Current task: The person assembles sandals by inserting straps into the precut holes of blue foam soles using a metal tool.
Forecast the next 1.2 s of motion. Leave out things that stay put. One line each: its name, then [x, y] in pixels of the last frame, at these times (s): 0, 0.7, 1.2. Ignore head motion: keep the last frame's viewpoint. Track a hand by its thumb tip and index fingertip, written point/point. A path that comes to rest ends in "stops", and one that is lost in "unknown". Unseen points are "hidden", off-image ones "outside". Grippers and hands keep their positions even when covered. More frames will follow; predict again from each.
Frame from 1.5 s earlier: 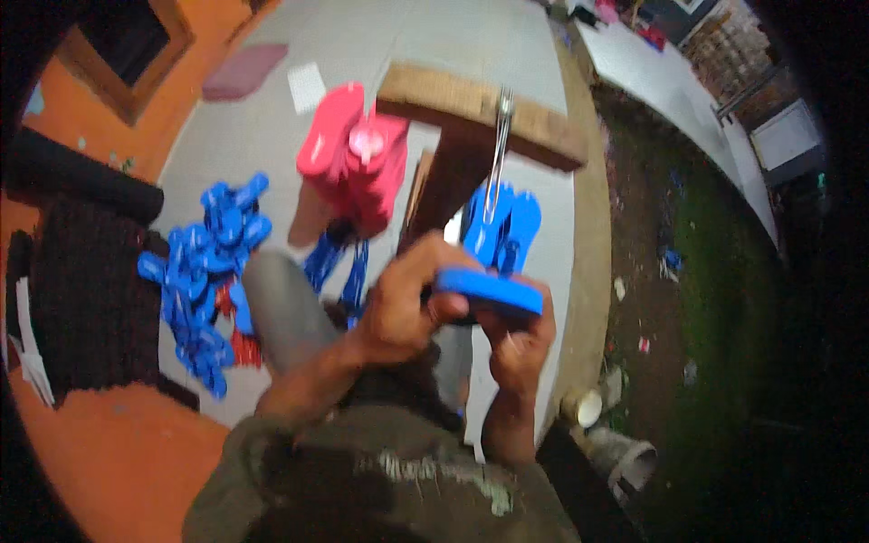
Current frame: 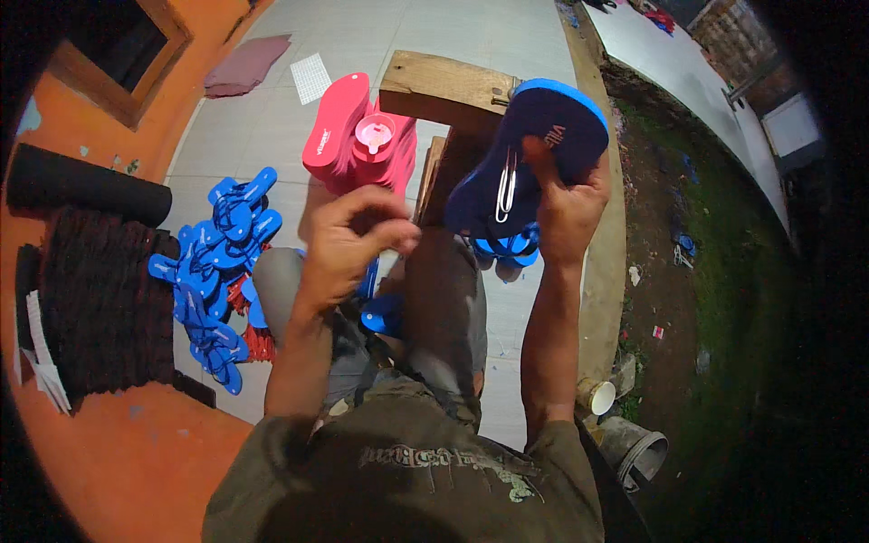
blue sandal strap: hidden [380, 231] [449, 178]
left hand: [421, 253]/[405, 212] [345, 229]/[366, 206] [460, 181]/[457, 192]

